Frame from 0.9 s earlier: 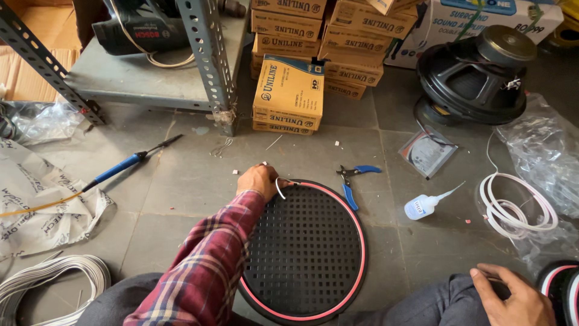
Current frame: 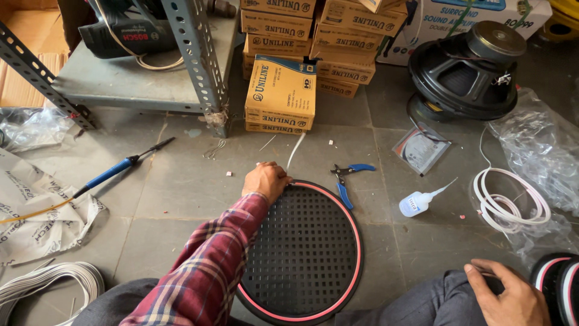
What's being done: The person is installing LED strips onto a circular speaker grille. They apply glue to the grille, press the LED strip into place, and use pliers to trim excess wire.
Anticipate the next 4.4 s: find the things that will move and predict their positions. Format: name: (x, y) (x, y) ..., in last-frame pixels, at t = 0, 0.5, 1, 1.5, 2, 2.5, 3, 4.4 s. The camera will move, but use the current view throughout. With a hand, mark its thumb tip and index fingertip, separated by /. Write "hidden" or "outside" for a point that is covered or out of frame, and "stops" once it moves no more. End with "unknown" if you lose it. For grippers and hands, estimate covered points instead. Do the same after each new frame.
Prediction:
short white wire lead: (295, 152) (288, 155) (287, 193) (288, 205) hidden hidden hidden hidden
left hand: (291, 178)/(284, 178) (291, 181)/(283, 181) (283, 201)/(276, 203) (276, 233)/(273, 231) (287, 193)/(285, 189) (285, 190)/(284, 187) (287, 184)/(285, 181) (290, 188)/(285, 182)

